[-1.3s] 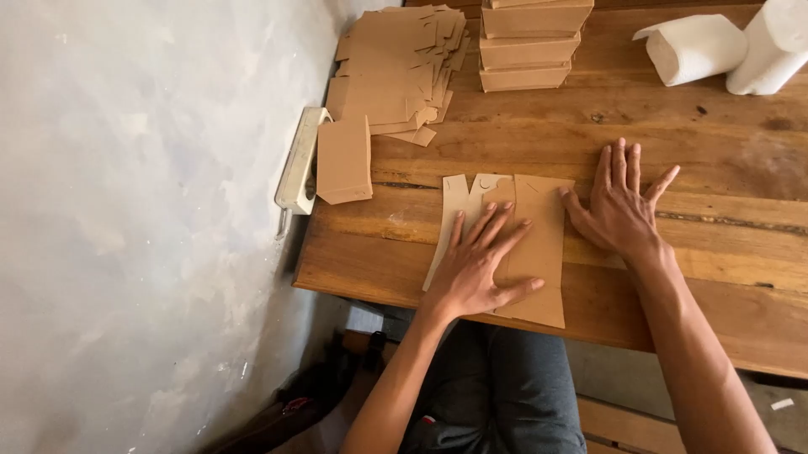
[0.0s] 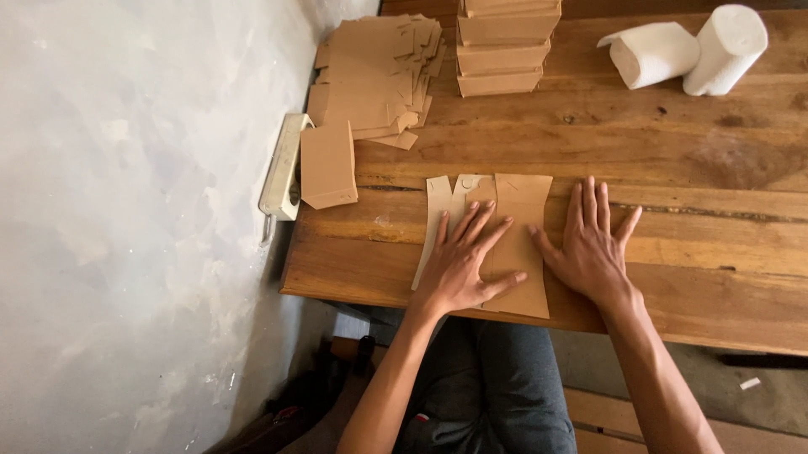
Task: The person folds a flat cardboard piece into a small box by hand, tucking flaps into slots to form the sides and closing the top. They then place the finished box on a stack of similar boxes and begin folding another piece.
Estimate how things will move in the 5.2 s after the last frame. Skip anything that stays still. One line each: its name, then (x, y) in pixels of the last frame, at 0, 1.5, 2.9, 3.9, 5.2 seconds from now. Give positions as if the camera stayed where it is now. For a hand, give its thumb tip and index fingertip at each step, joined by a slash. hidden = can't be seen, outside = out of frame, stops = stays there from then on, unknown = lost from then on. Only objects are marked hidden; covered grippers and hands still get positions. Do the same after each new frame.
brown cardboard box blank: (492, 245) (488, 245) (493, 243) (560, 249) (528, 243)
left hand: (526, 282)/(510, 220) (514, 259)/(468, 198) (498, 242)/(472, 197) (596, 237)/(583, 185) (387, 174)/(419, 187)
right hand: (534, 231)/(579, 184) (524, 275)/(568, 235) (539, 215)/(576, 178) (664, 331)/(654, 305) (497, 253)/(524, 212)

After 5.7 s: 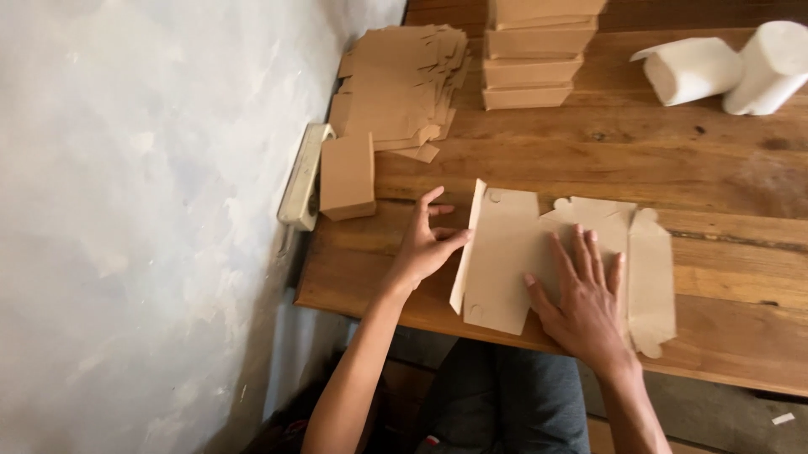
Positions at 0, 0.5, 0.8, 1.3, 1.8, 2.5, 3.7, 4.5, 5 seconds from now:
brown cardboard box blank: (562, 267) (589, 263) (614, 277) (610, 279) stops
left hand: (469, 236)/(437, 190) (520, 208)/(510, 180) (575, 288)/(581, 252) (559, 300)/(552, 223) (554, 226)/(533, 164) (559, 306)/(529, 222) (557, 229)/(530, 165) (555, 300)/(519, 222) (551, 239)/(527, 172)
right hand: (523, 279)/(550, 235) (564, 281)/(577, 235) (690, 280)/(684, 238) (571, 297)/(583, 253) stops

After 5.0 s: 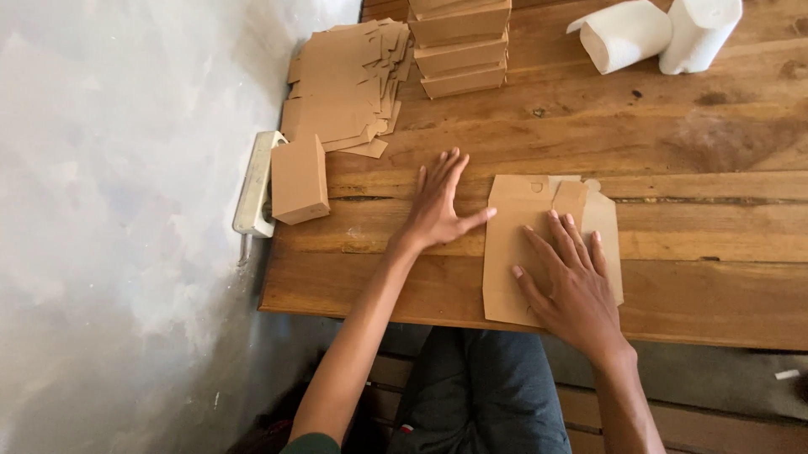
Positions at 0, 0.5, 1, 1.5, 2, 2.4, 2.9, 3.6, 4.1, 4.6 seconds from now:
brown cardboard box blank: (547, 250) (547, 248) (545, 252) (548, 251) (550, 254) (555, 252) (512, 251) (491, 205) (488, 195) (483, 186)
left hand: (496, 218)/(469, 154) (497, 221)/(470, 161) (494, 284)/(464, 209) (503, 244)/(471, 177) (589, 247)/(560, 163) (555, 230)/(545, 137) (456, 235)/(446, 179) (530, 292)/(533, 199) (526, 270)/(530, 209) (519, 225)/(522, 222)
right hand: (512, 272)/(522, 231) (513, 272)/(522, 230) (513, 275)/(522, 235) (535, 264)/(552, 223) (640, 250)/(659, 212) (635, 252)/(653, 215) (633, 249)/(644, 218) (595, 264)/(597, 237) (589, 237)/(590, 212) (570, 232)/(571, 216)

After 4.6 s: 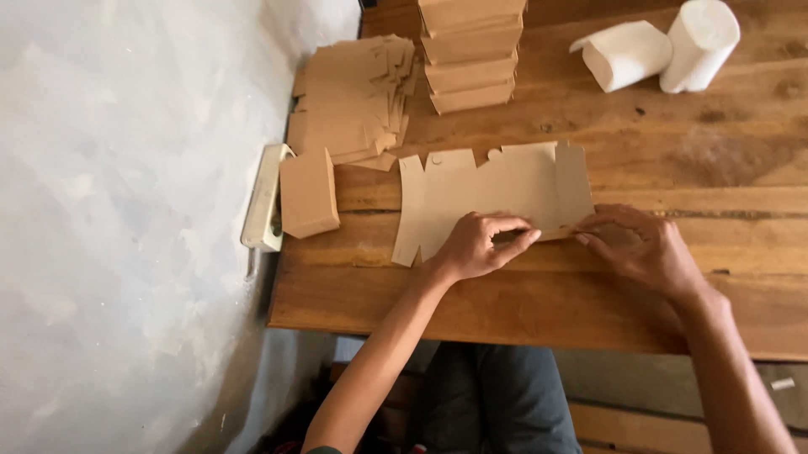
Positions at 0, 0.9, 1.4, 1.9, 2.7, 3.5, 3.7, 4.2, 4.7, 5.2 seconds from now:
brown cardboard box blank: (495, 199) (495, 184) (494, 179) (492, 179) (492, 178) (490, 178) (489, 177) (494, 179) (492, 183) (486, 176)
left hand: (533, 238)/(534, 234) (532, 185)/(535, 192) (545, 192)/(548, 195) (547, 192)/(546, 197) (546, 193)/(547, 193) (547, 197)/(544, 197) (548, 198)/(543, 197) (528, 178)/(536, 172) (433, 284)/(460, 257) (390, 230)/(410, 221)
right hand: (581, 244)/(582, 228) (564, 187)/(570, 191) (557, 183)/(567, 181) (564, 194)/(564, 183) (562, 203)/(557, 190) (560, 206)/(552, 195) (556, 211)/(547, 195) (554, 207)/(551, 201) stops

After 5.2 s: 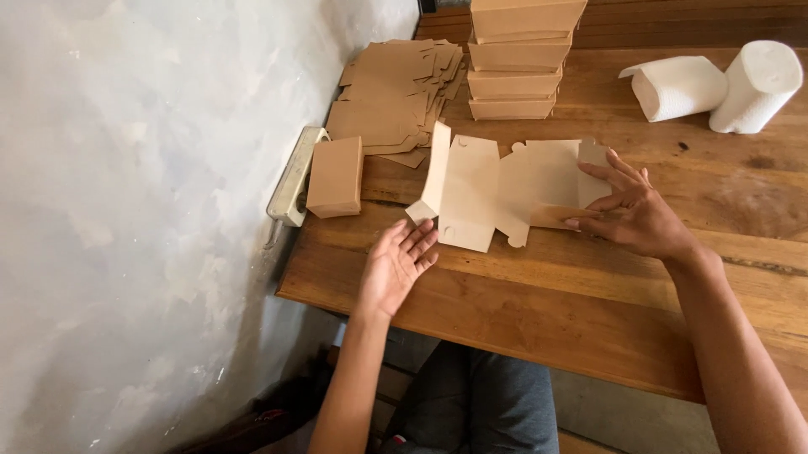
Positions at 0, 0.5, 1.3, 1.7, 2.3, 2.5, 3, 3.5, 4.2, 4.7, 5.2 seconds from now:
left hand: (404, 224)/(426, 219) (470, 222)/(465, 241) (532, 221)/(535, 192) (532, 211)/(539, 208) (489, 221)/(482, 242) (511, 218)/(501, 233) (517, 232)/(524, 202) (521, 228)/(502, 218) (533, 228)/(536, 209) (538, 225)/(537, 214) (543, 234)/(554, 195)
right hand: (574, 226)/(574, 222) (575, 225)/(573, 217) (577, 225)/(574, 214) (571, 226)/(572, 215) (564, 224)/(562, 213) (561, 222)/(561, 212) stops

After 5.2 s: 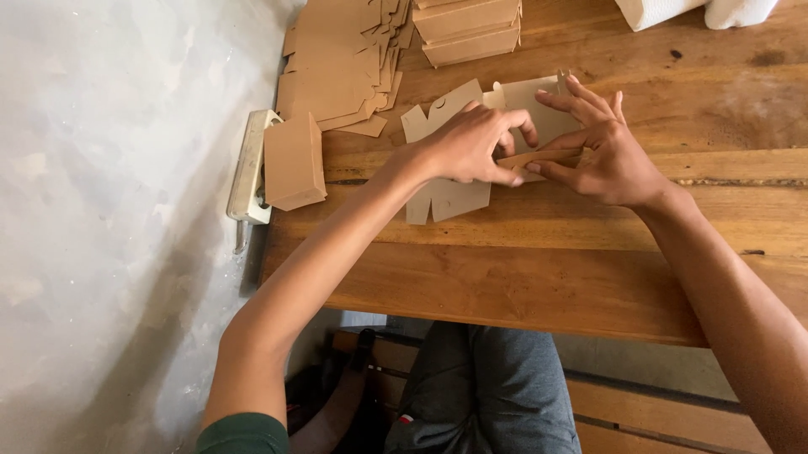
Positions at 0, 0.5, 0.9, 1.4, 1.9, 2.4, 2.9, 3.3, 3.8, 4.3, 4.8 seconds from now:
brown cardboard box blank: (490, 141) (490, 136) (488, 135) (491, 133) (489, 136) (486, 136) (488, 138) (502, 136) (539, 168) (521, 149) (503, 151)
left hand: (523, 188)/(529, 141) (514, 181)/(517, 153) (517, 181)/(523, 145) (506, 173)/(511, 159) (505, 178)/(508, 168) (553, 176)/(525, 175) (547, 176)/(527, 173) (531, 191)/(528, 191) (463, 191)/(477, 206) (438, 143)/(456, 120) (446, 131)/(428, 107)
right hand: (535, 171)/(534, 162) (529, 178)/(525, 167) (528, 172)/(530, 168) (550, 170)/(531, 174) (550, 180)/(556, 176) (552, 168)/(550, 171) (566, 136)/(561, 135) (622, 100)/(607, 81) (620, 104)/(615, 118) (598, 139)/(606, 113) (534, 218)/(513, 172)

